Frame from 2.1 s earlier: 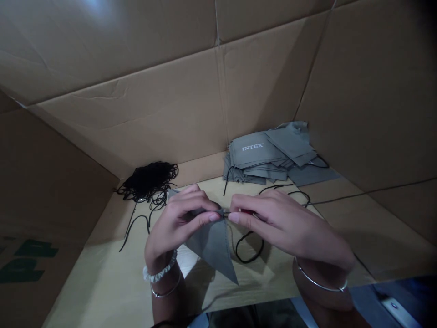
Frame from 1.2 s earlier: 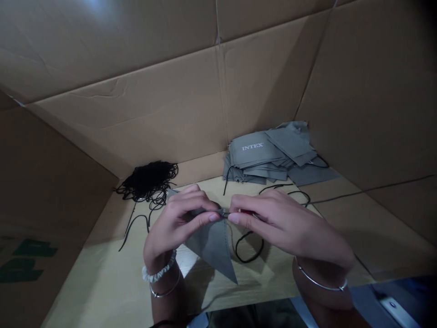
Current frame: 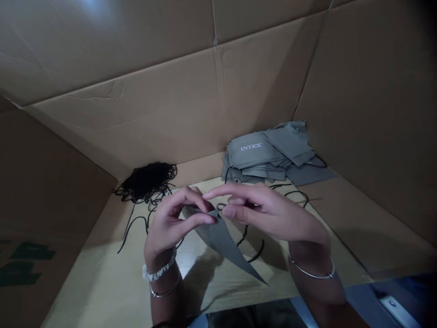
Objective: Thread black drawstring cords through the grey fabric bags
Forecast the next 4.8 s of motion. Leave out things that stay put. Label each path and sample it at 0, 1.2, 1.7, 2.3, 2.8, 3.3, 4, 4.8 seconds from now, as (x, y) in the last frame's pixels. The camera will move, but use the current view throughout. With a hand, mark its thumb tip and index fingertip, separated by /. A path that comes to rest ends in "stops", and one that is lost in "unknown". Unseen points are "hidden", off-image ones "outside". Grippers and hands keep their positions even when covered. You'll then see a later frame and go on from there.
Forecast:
grey fabric bag: (220, 237) (209, 248) (204, 254) (205, 251) (205, 250) (205, 251) (206, 251) (208, 245)
red-tipped threading needle: (311, 200) hidden hidden (347, 202) (347, 204) (346, 205) (346, 206) (239, 212)
black drawstring cord: (244, 235) hidden hidden (238, 248) stops
left hand: (213, 217)/(207, 215) (208, 209)/(205, 214) (211, 211)/(210, 216) (211, 210)/(211, 216) (212, 209)/(212, 214) (212, 209)/(212, 214) (213, 210)/(213, 214) (219, 210)/(217, 213)

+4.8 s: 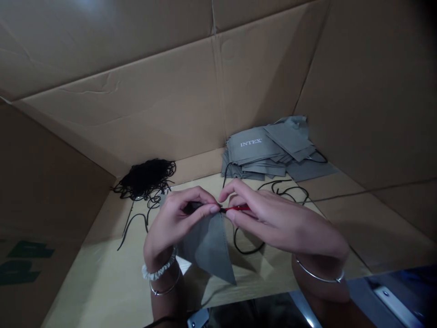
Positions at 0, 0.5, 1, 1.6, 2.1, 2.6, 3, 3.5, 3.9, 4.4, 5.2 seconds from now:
grey fabric bag: (208, 242) (213, 229) (214, 230) (207, 224) (213, 224) (205, 217) (194, 213) (204, 206) (204, 202) (205, 225) (209, 221)
red-tipped threading needle: (240, 209) (326, 212) (330, 211) (307, 188) (309, 189) (292, 183) (254, 189) (232, 189) (236, 183) (242, 191) (237, 195)
black drawstring cord: (238, 247) (241, 254) (241, 254) (233, 250) (233, 249) (231, 246) (228, 238) (226, 224) (223, 219) (235, 217) (236, 209)
left hand: (219, 207)/(217, 210) (223, 208)/(221, 210) (225, 211)/(224, 215) (212, 208)/(211, 209) (219, 212)/(226, 207) (206, 205)/(213, 202) (199, 199)/(203, 200) (207, 195)/(211, 194) (202, 186)/(205, 189) (216, 196)/(215, 197) (222, 197)/(223, 200)
right hand: (230, 211)/(223, 204) (234, 210)/(221, 202) (233, 208)/(225, 204) (248, 194)/(250, 209) (246, 199)/(250, 212) (258, 190)/(260, 200) (266, 184)/(265, 191) (242, 185)/(242, 193) (248, 180)/(249, 187) (255, 187)/(255, 192) (240, 193)/(244, 200)

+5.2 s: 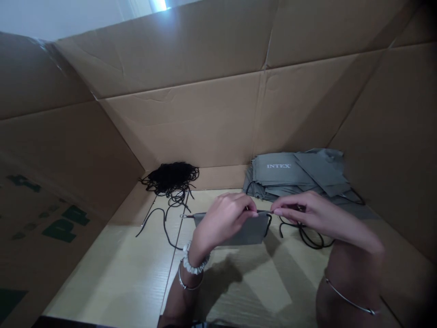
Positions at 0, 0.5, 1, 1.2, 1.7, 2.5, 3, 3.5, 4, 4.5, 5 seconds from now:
grey fabric bag: (239, 231) (237, 207) (245, 215) (246, 211) (242, 204) (240, 199) (245, 204) (249, 211) (250, 208) (261, 220) (261, 218)
red-tipped threading needle: (269, 212) (283, 195) (285, 198) (285, 199) (294, 193) (290, 189) (289, 196) (297, 195) (295, 199) (313, 213) (308, 211)
black drawstring cord: (268, 225) (278, 219) (287, 221) (288, 221) (292, 217) (287, 213) (288, 216) (295, 219) (292, 219) (306, 227) (302, 229)
left hand: (255, 211)/(255, 214) (211, 186)/(213, 177) (223, 193)/(224, 195) (228, 195)/(229, 197) (208, 181)/(208, 184) (198, 173)/(200, 182) (220, 193)/(222, 188) (209, 191)/(205, 178) (211, 186)/(209, 190) (222, 193)/(218, 197) (223, 185)/(217, 188)
right hand: (274, 211)/(274, 219) (288, 197)/(284, 204) (291, 197)/(288, 205) (289, 197)/(287, 205) (298, 193)/(294, 199) (294, 190)/(292, 197) (292, 196)/(290, 203) (298, 194)/(294, 202) (298, 199)/(294, 206) (311, 212)/(302, 218) (307, 208)/(301, 215)

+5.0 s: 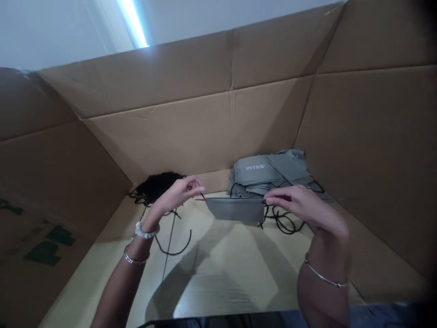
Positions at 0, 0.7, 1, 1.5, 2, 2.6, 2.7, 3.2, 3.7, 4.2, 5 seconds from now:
grey fabric bag: (236, 210) (238, 235) (231, 246) (229, 255) (229, 265) (232, 289) (235, 284) (234, 241) (239, 232) (233, 233) (232, 251)
red-tipped threading needle: (270, 200) (282, 247) (285, 261) (283, 268) (279, 278) (286, 278) (285, 274) (274, 228) (273, 210) (266, 213) (263, 217)
black drawstring cord: (265, 214) (271, 264) (278, 279) (277, 288) (278, 296) (284, 298) (285, 295) (275, 254) (275, 234) (263, 236) (267, 260)
black drawstring cord: (160, 246) (149, 248) (172, 297) outside outside outside outside (191, 299) (189, 282) (186, 280) (178, 280)
left hand: (203, 187)/(200, 190) (192, 234)/(191, 237) (179, 240)/(182, 234) (179, 248)/(180, 238) (182, 250)/(178, 244) (186, 263)/(195, 263) (187, 261)/(191, 261) (191, 221)/(194, 214) (197, 227)/(205, 215) (194, 234)/(212, 223) (190, 246)/(207, 236)
right hand: (267, 197)/(266, 204) (287, 253)/(279, 247) (291, 267)/(283, 262) (286, 273)/(280, 270) (285, 283)/(278, 280) (290, 281)/(286, 284) (290, 276)/(285, 278) (276, 227)/(274, 232) (272, 211)/(271, 216) (263, 213)/(264, 218) (260, 218)/(262, 222)

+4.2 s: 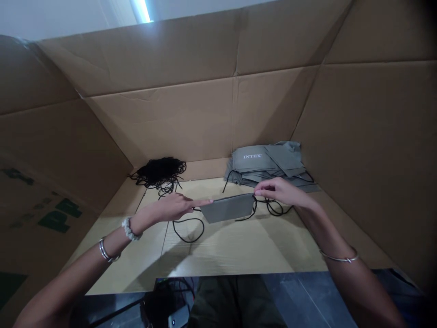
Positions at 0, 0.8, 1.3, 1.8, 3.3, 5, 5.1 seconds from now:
grey fabric bag: (227, 209) (226, 223) (218, 223) (217, 218) (217, 217) (213, 223) (211, 220)
red-tipped threading needle: (258, 193) (255, 196) (256, 197) (266, 195) (280, 192) (302, 194) (304, 195)
black drawstring cord: (253, 211) (256, 230) (246, 229) (245, 225) (244, 224) (244, 231) (243, 228)
black drawstring cord: (186, 241) (179, 242) (179, 240) (183, 240) (187, 228) (182, 224) (179, 220)
left hand: (193, 209)/(210, 200) (189, 219)/(204, 211) (189, 224)/(195, 215) (196, 205)/(193, 214) (197, 201)/(187, 212) (183, 214)/(189, 213) (182, 213)/(188, 213)
right hand: (255, 193)/(256, 198) (252, 196)/(254, 201) (256, 196)/(258, 202) (264, 196)/(265, 200) (279, 197)/(279, 203) (303, 194)/(304, 197) (305, 194)/(306, 199)

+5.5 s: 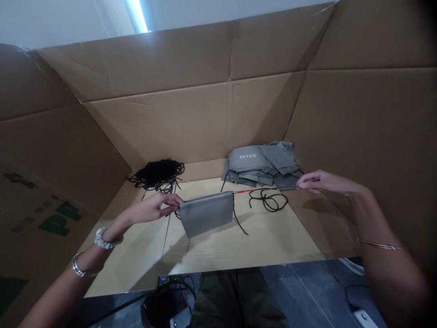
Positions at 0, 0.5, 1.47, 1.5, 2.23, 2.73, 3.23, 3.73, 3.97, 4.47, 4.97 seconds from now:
grey fabric bag: (206, 213) (195, 203) (213, 201) (213, 204) (212, 220) (212, 222) (213, 222) (218, 219) (223, 218) (230, 220) (230, 219)
red-tipped threading needle: (295, 188) (273, 183) (240, 176) (240, 177) (224, 203) (225, 203) (225, 200) (229, 195) (235, 193) stops
black drawstring cord: (236, 219) (222, 194) (236, 198) (237, 198) (234, 195) (235, 195) (236, 195) (239, 192) (243, 191) (255, 189) (255, 189)
black drawstring cord: (177, 214) (168, 206) (178, 215) (178, 215) (166, 228) (166, 228) (165, 227) (164, 221) (165, 216) (167, 205) (169, 199)
left hand: (179, 208)/(184, 209) (167, 201)/(172, 200) (191, 191)/(193, 189) (191, 192)/(193, 190) (189, 204)/(187, 205) (185, 207)/(183, 208) (183, 208)/(182, 206) (172, 206)/(170, 206) unknown

